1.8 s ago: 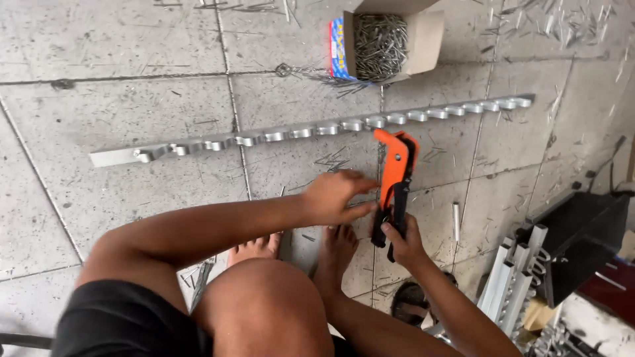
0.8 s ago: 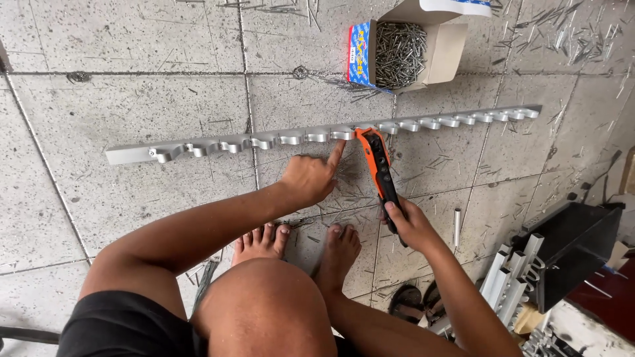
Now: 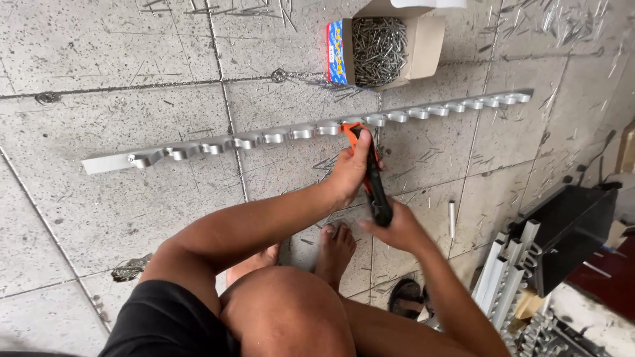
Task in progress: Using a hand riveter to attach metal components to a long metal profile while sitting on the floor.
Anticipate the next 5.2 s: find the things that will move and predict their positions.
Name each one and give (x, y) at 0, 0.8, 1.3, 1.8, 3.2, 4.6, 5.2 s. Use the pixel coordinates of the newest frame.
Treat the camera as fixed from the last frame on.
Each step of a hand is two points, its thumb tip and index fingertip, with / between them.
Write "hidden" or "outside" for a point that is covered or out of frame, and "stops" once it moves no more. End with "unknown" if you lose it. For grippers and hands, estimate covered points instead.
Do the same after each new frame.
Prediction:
left hand: (366, 131)/(374, 160) (374, 136)/(378, 163) (373, 135)/(379, 162) (379, 147)/(375, 169) (378, 147)/(375, 164) (382, 137)/(382, 162) (382, 139)/(381, 164)
right hand: (366, 224)/(381, 222) (366, 206)/(378, 216) (369, 233)/(377, 222) (408, 246)/(406, 233) (391, 237)/(395, 235) (381, 234)/(388, 229) (362, 211)/(370, 219)

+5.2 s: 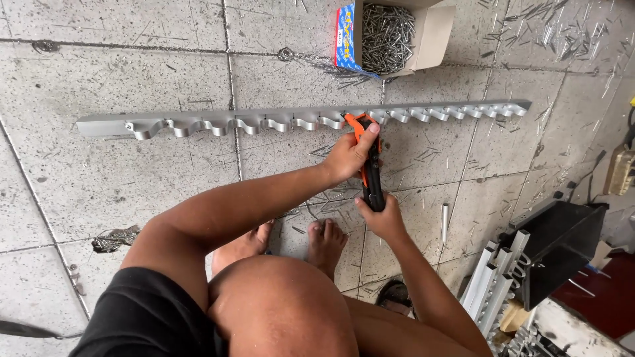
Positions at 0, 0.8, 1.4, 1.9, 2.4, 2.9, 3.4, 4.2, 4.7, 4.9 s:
orange and black hand riveter: (370, 159) (371, 162) (370, 175) (336, 209) (261, 197) (281, 186) (309, 187) (306, 162) (312, 168) (321, 169)
long aluminium profile with wavy clips: (319, 118) (320, 118) (346, 139) stops
small silver blind rivet: hidden hidden hidden hidden hidden (389, 71) (368, 154) (277, 97) (331, 135) (355, 145)
left hand: (380, 126)/(378, 152) (384, 128)/(377, 150) (400, 186)/(382, 172) (353, 227)/(363, 199) (281, 217)/(262, 179) (289, 194)/(288, 173) (296, 198)/(297, 181) (323, 162)/(299, 138) (298, 168)/(296, 163) (298, 172)/(300, 164)
right hand: (357, 200)/(365, 208) (360, 197)/(368, 211) (408, 250)/(392, 247) (407, 206)/(387, 181) (392, 47)/(390, 45) (399, 60)/(397, 58) (370, 158)/(381, 146) (328, 237)/(321, 239) (393, 166)/(390, 158) (389, 151)/(377, 142)

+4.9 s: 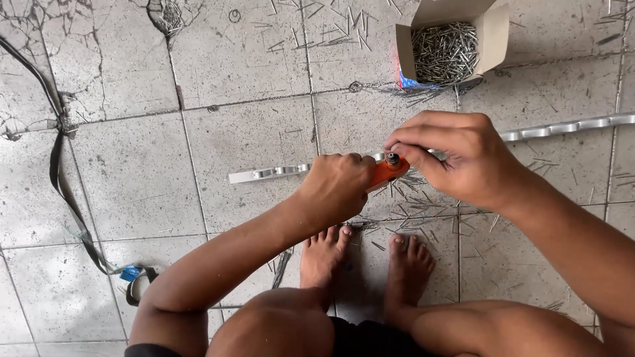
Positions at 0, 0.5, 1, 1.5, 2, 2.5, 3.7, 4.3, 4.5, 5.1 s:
orange and black hand riveter: (375, 177) (375, 167) (412, 149) (438, 178) (430, 187) (418, 186) (412, 180) (408, 182) (416, 187) (409, 174)
long aluminium profile with wavy clips: (421, 151) (421, 151) (421, 151) (408, 152) (386, 149) (363, 149) stops
small silver blind rivet: (392, 154) (383, 140) (370, 95) (393, 138) (388, 151) hidden hidden hidden hidden hidden
left hand: (355, 179)/(356, 173) (364, 170)/(361, 164) (433, 156)/(400, 144) (363, 175)/(359, 144) (355, 160)/(361, 146) (322, 254)/(315, 234) (325, 255)/(335, 230) (335, 236)/(329, 222) (335, 236)/(331, 221) (409, 241)/(409, 243)
right hand: (405, 155)/(388, 147) (409, 189)/(402, 129) (379, 206)/(381, 192) (449, 199)/(440, 208) (448, 206)/(440, 222) (438, 212)/(438, 219) (437, 205)/(437, 214) (430, 211)/(430, 214) (431, 205)/(425, 223) (430, 202)/(431, 211)

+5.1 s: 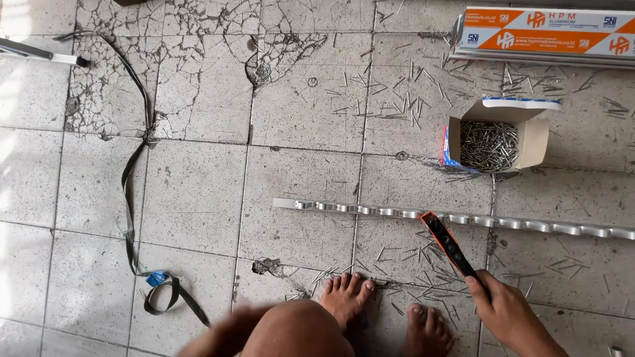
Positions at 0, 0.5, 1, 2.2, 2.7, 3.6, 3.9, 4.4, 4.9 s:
orange and black hand riveter: (451, 250) (457, 252) (463, 247) (484, 240) (486, 241) (494, 238) (499, 246) (479, 243) (486, 259)
long aluminium profile with wavy clips: (420, 214) (420, 214) (420, 214) (448, 209) (452, 205) (447, 206) (451, 209) stops
left hand: (438, 322)/(439, 323) (366, 298)/(370, 283) (363, 302)/(370, 285) (419, 211)/(423, 203) (421, 205)/(426, 199) (439, 201)/(439, 201) (440, 203)/(439, 202) (447, 209)/(437, 199) (440, 205)/(438, 200)
right hand: (471, 281)/(471, 293) (479, 279)/(478, 295) (486, 280)/(482, 293) (509, 262)/(514, 292) (505, 266)/(508, 289) (505, 247)/(508, 282) (465, 219)/(485, 208) (463, 241)/(482, 231) (472, 225)/(485, 224)

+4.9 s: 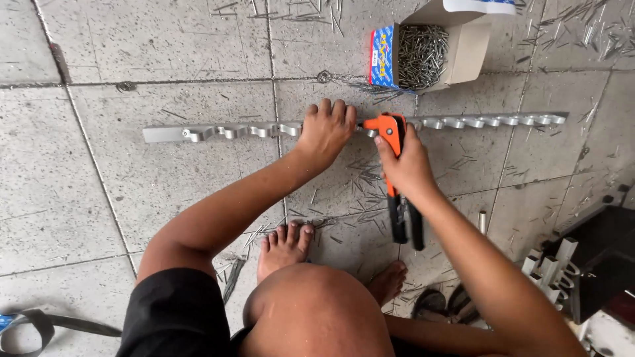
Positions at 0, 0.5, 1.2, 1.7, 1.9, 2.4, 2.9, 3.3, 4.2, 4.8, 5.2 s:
orange and black hand riveter: (397, 171) (398, 155) (386, 169) (379, 155) (376, 157) (374, 153) (370, 151) (375, 158) (377, 152) (381, 150) (385, 152)
long aluminium profile with wavy clips: (357, 126) (357, 126) (355, 124) (347, 111) (350, 107) stops
left hand: (344, 118)/(342, 113) (347, 125)/(344, 112) (394, 138)/(393, 151) (382, 119)/(387, 141) (380, 126)/(384, 142) (371, 113)/(381, 138) (362, 110)/(376, 136) (360, 111)/(379, 137) (378, 112)/(385, 136) (377, 111)/(387, 135) (377, 110)/(388, 131)
right hand: (383, 137)/(393, 133) (374, 144)/(395, 127) (370, 169)/(393, 130) (365, 195)/(376, 207) (380, 221)/(386, 217) (362, 199)/(376, 209) (356, 193)/(368, 203) (362, 210)/(378, 208) (366, 207)/(375, 215) (366, 200)/(380, 209) (362, 203)/(373, 202)

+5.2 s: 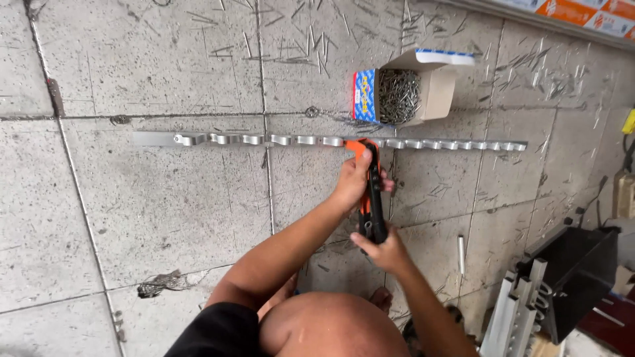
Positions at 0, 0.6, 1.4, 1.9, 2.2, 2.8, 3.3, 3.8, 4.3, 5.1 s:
orange and black hand riveter: (372, 188) (377, 196) (378, 200) (371, 197) (380, 219) (274, 231) (282, 233) (282, 224) (298, 235) (419, 201)
small silver blind rivet: hidden hidden hidden hidden hidden hidden (383, 195) (386, 217) (388, 211) (394, 104)
left hand: (366, 149)/(375, 169) (372, 157)/(379, 176) (372, 155)/(379, 176) (381, 166)/(380, 182) (388, 239)/(371, 204) (298, 240)/(311, 234) (296, 229)/(304, 222) (300, 222)/(309, 218) (298, 235)/(323, 217) (481, 234)/(434, 203)
right hand: (350, 236)/(361, 235) (357, 244)/(369, 248) (354, 246)/(369, 249) (351, 233)/(358, 246) (381, 274)/(382, 265) (373, 97)/(366, 86) (387, 195)/(384, 187) (384, 225)/(382, 204) (386, 216)/(386, 192) (355, 245)/(351, 232)

